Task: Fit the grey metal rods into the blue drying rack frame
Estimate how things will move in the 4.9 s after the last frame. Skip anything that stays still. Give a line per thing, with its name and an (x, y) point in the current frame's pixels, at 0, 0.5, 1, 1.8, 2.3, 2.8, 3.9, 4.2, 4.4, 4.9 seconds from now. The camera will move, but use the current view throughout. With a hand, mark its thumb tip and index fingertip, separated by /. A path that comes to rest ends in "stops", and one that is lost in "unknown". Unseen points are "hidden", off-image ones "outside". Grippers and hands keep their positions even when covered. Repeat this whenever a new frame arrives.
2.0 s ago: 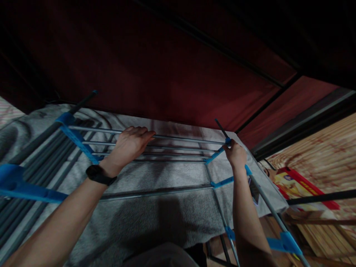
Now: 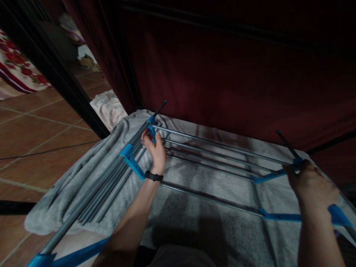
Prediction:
left hand: (157, 136)/(149, 130) (153, 127)/(154, 125) (156, 129)/(154, 124) (156, 129)/(157, 128) (156, 128)/(157, 128) (159, 131)/(155, 127) (199, 141)/(200, 138) stops
right hand: (288, 166)/(301, 158) (262, 162)/(261, 153) (260, 163)/(256, 157) (261, 164)/(256, 157) (260, 164)/(255, 156) (263, 161)/(256, 153) unknown

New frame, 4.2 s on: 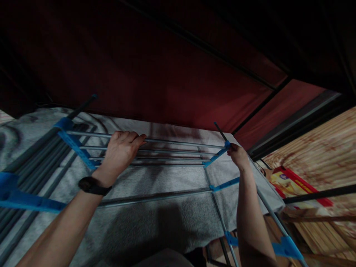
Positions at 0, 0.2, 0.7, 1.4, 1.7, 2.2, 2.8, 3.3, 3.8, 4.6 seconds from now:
left hand: (144, 143)/(146, 138) (144, 143)/(146, 139) (144, 143)/(146, 138) (145, 143)/(144, 139) (144, 143)/(145, 140) (108, 165)/(106, 157) (94, 164)/(86, 156) (88, 160)/(88, 156) (92, 163)/(87, 156) (92, 163)/(89, 156)
right hand: (230, 148)/(226, 146) (230, 149)/(226, 146) (230, 149)/(225, 147) (225, 149)/(225, 149) (224, 150)/(226, 148) (223, 149)/(228, 144) (179, 169)/(174, 160) (176, 163)/(171, 159) stops

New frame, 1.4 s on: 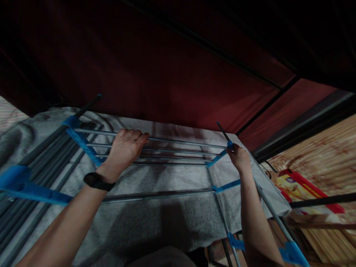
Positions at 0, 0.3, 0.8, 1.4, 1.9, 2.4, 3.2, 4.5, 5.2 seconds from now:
left hand: (149, 142)/(149, 137) (148, 142)/(149, 139) (114, 161)/(113, 154) (101, 161)/(94, 153) (96, 156)/(96, 153) (99, 160)/(95, 153) (99, 160)/(97, 153) unknown
right hand: (229, 150)/(229, 149) (228, 150)/(230, 149) (227, 150)/(232, 144) (182, 168)/(178, 159) (179, 163)/(175, 159) stops

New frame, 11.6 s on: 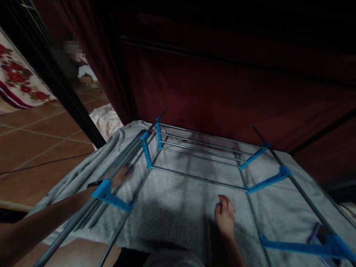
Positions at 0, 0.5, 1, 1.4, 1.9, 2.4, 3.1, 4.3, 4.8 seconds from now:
grey metal rod: hidden hidden hidden (210, 152) (203, 191) (203, 192) (201, 190) (186, 143) (203, 172)
right hand: (219, 205)/(218, 197) (220, 204)/(217, 196) (221, 204)/(217, 196) (223, 205)/(219, 196) (241, 205)/(238, 200) unknown

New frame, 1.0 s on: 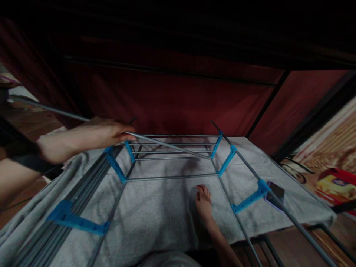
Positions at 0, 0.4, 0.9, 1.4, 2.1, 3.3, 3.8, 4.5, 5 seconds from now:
grey metal rod: hidden (173, 149) (180, 187) (181, 188) (179, 187) (155, 148) (174, 169) (167, 185) (166, 186)
right hand: (199, 194)/(195, 188) (201, 194)/(197, 188) (213, 188)/(211, 185) unknown

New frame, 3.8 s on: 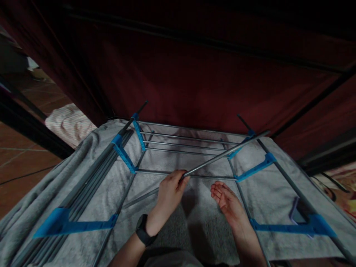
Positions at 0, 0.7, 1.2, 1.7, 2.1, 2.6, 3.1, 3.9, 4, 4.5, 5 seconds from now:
grey metal rod: (192, 171) (180, 185) (179, 187) (181, 188) (194, 188) (199, 185) (200, 185) (195, 186) (196, 187) (186, 187) (181, 184)
left hand: (187, 176)/(188, 174) (179, 188)/(180, 185) (177, 189)/(179, 185) (178, 191)/(181, 189) (171, 190)/(176, 189) (153, 181)/(157, 178) (150, 177)/(147, 176) (158, 178)/(156, 181) (161, 180)/(158, 183) (166, 184)/(163, 185) (163, 182)/(159, 187)
right hand: (219, 185)/(217, 184) (238, 177)/(240, 178) (241, 182)/(244, 185) (232, 185)/(235, 190) (233, 189)/(237, 193) (240, 190)/(242, 195) (238, 191)/(241, 190) (231, 190)/(233, 189) (228, 190)/(229, 189) (216, 188)/(216, 187) (227, 184)/(229, 187)

